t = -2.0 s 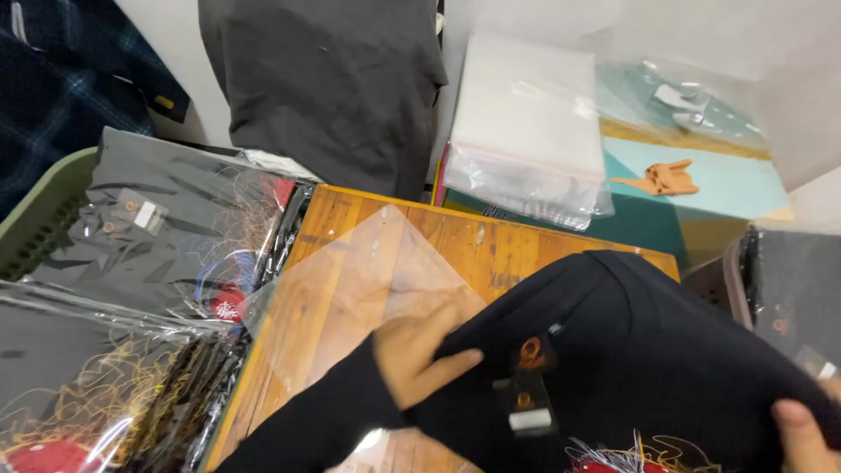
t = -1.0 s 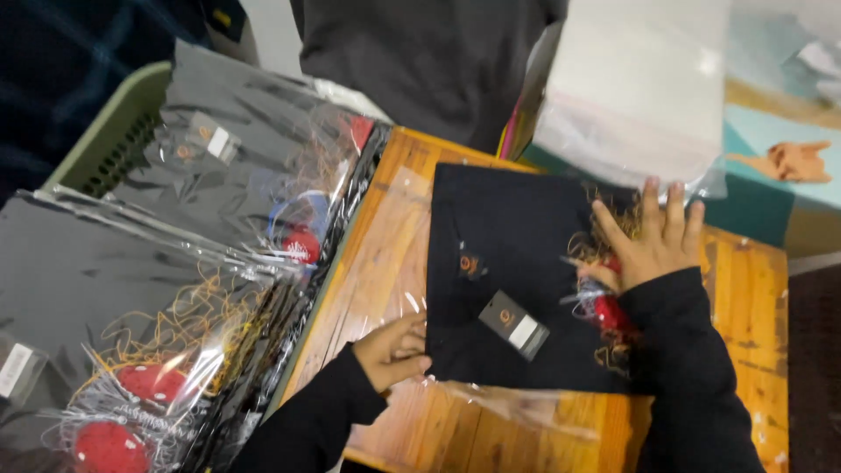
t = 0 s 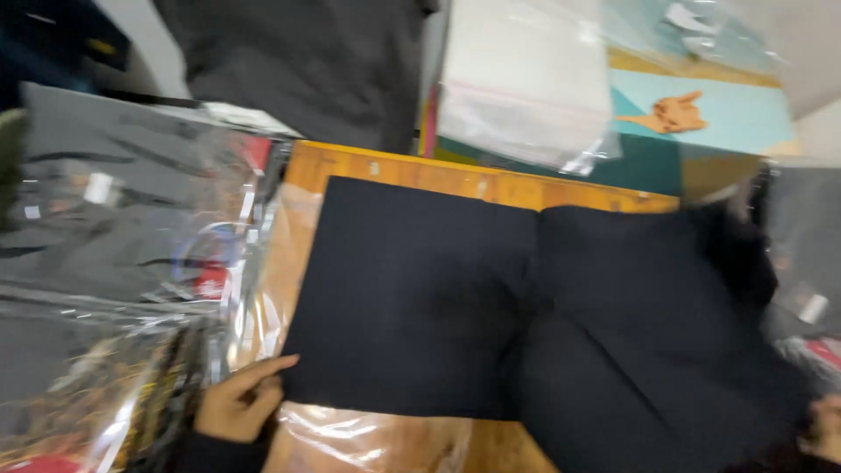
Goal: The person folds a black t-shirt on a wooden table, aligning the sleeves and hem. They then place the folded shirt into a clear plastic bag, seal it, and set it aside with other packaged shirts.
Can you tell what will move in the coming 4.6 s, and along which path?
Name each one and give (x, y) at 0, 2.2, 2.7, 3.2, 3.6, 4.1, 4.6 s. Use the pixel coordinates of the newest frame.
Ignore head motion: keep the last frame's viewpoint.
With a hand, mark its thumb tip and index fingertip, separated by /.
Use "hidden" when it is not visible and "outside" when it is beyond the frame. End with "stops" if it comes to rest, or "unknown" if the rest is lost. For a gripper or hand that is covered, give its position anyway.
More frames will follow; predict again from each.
black t-shirt: (526, 315) (422, 300) (431, 325) (437, 325) (450, 329) (453, 348) (434, 319)
left hand: (278, 384)/(295, 359) (64, 274)/(31, 272) (430, 353)/(435, 310) (416, 279)/(417, 262) (418, 383)/(394, 371) (326, 349)/(304, 313) (210, 378)/(145, 391)

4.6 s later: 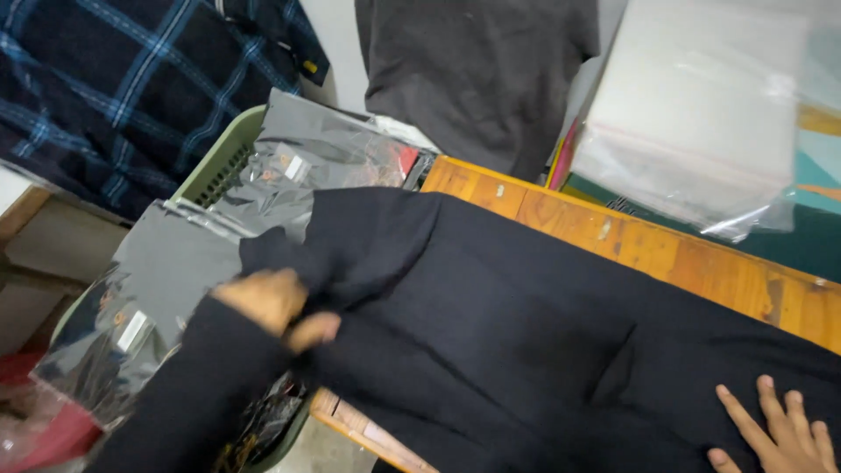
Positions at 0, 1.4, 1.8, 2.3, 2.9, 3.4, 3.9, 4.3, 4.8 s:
black t-shirt: (526, 335) (533, 313) (522, 305) (549, 317) (541, 341) (551, 340) (548, 335) (557, 338) (564, 332)
left hand: (336, 317)/(294, 310) (407, 264)/(417, 235) (372, 230)/(389, 218) (356, 198)/(369, 184) (318, 242)/(348, 241) (475, 270)/(479, 251) (539, 259)/(556, 223) (541, 263)/(555, 224) (539, 263)/(549, 223)
right hand: (711, 446)/(724, 387) (739, 387)/(758, 342) (801, 328)/(785, 291) outside outside outside outside outside outside

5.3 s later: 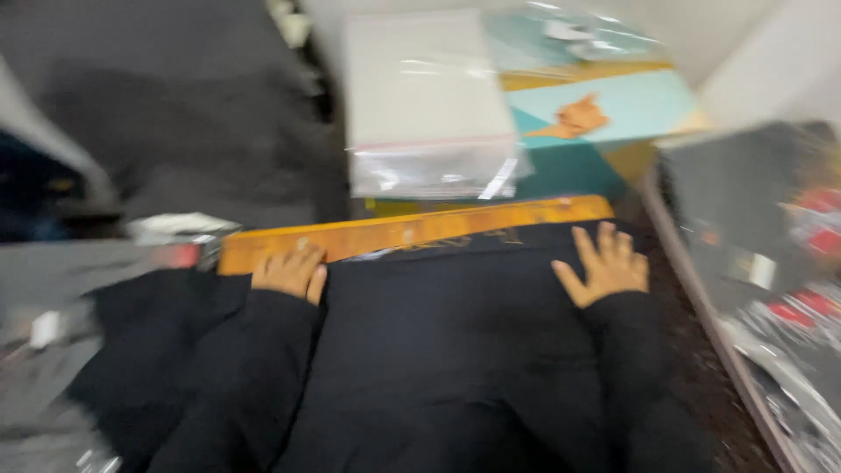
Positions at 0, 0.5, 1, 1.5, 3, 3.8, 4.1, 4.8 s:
black t-shirt: (407, 361) (383, 372) (390, 368) (405, 359) (359, 372) (365, 351) (356, 356) (361, 362)
left hand: (320, 271)/(316, 249) (69, 295)/(36, 296) (57, 322)/(33, 320) (103, 334)/(62, 307) (87, 315)/(77, 326) (41, 264)/(55, 280) (84, 300)/(44, 284) (90, 295)/(90, 290)
right hand: (559, 269)/(578, 230) (562, 265)/(587, 229) (558, 267)/(584, 234) (418, 386)/(404, 362) (342, 394)/(344, 395) (376, 245)/(381, 242) (378, 246)/(386, 242) (362, 259)/(364, 222)

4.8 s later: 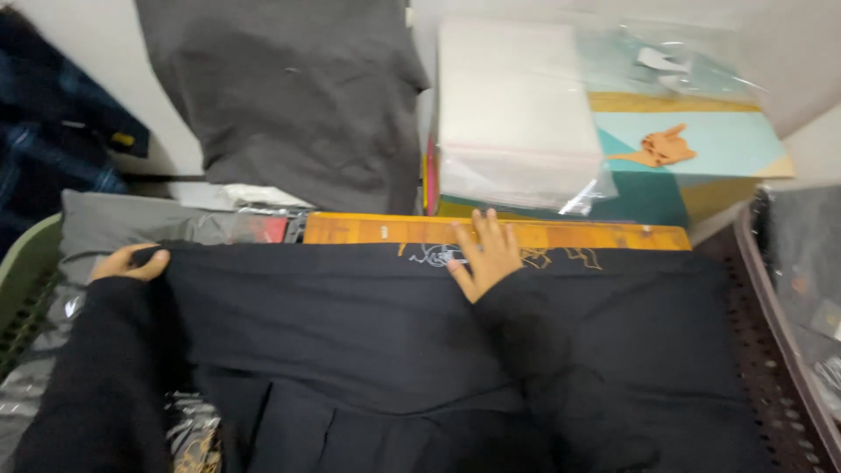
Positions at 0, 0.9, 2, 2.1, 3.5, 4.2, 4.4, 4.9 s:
black t-shirt: (427, 361) (433, 364) (446, 365) (446, 369) (495, 384) (461, 378) (458, 378) (497, 392)
left hand: (167, 253)/(165, 249) (151, 243)/(137, 256) (314, 303)/(318, 254) (313, 305)/(317, 254) (626, 463)/(652, 409) (600, 365)/(561, 319) (568, 346)/(557, 330) (613, 399)/(618, 357)
right hand: (451, 259)/(457, 223) (648, 261)/(672, 239) (608, 317)/(623, 275) (610, 346)/(621, 298) (750, 450)/(757, 427) (698, 328)/(740, 307) (707, 368)/(752, 338) (689, 378)/(710, 336)

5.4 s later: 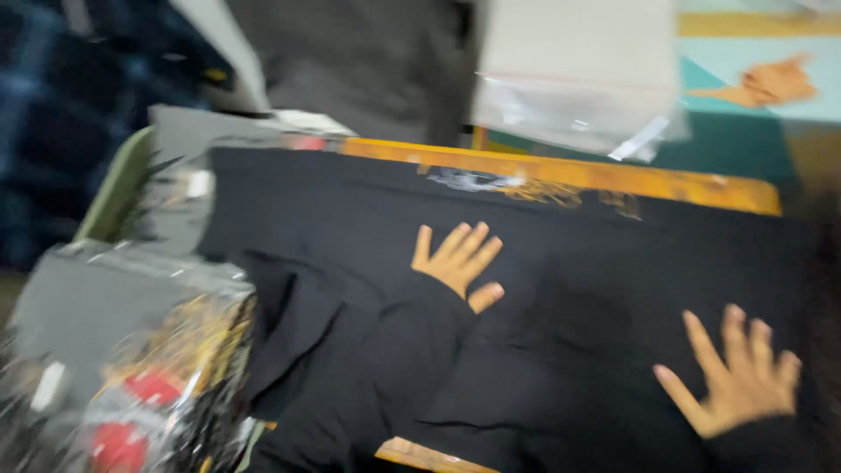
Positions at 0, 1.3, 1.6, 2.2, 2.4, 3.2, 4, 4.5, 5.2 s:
black t-shirt: (486, 309) (454, 287) (426, 286) (437, 285) (434, 289) (473, 290) (471, 316) (469, 332) (466, 295)
left hand: (496, 283)/(495, 239) (352, 215)/(335, 188) (345, 224)/(333, 195) (337, 218)/(308, 180) (340, 223)/(308, 179) (392, 218)/(392, 183) (345, 436)/(345, 378) (264, 433)/(286, 412) (231, 345)/(248, 288)
right hand: (661, 372)/(693, 314) (360, 198)/(335, 175) (349, 191)/(336, 163) (381, 238)/(374, 198) (428, 293)/(418, 246) (648, 252)/(662, 217) outside outside outside

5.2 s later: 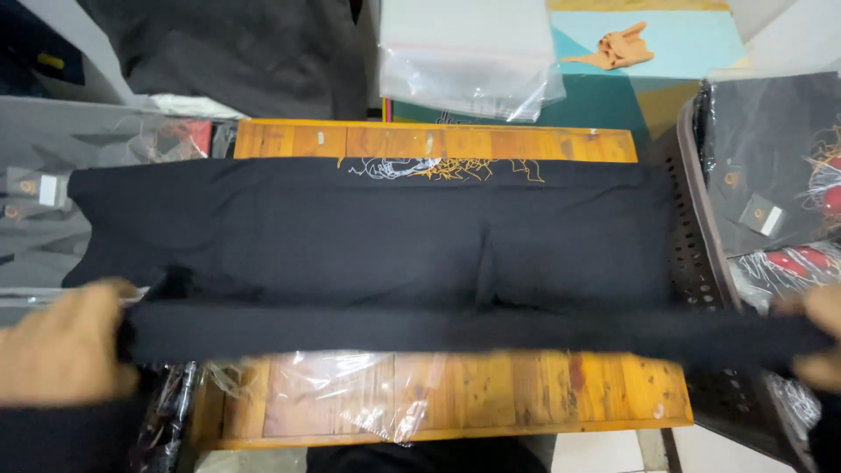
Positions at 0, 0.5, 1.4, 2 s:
black t-shirt: (394, 263) (396, 240) (407, 232) (424, 233)
left hand: (129, 368)/(139, 297) (203, 184)/(194, 174) (241, 192)/(223, 130) (426, 295)/(439, 253)
right hand: (786, 356)/(773, 331) (610, 186)/(610, 129) (673, 271)/(674, 247) (665, 313)/(702, 296)

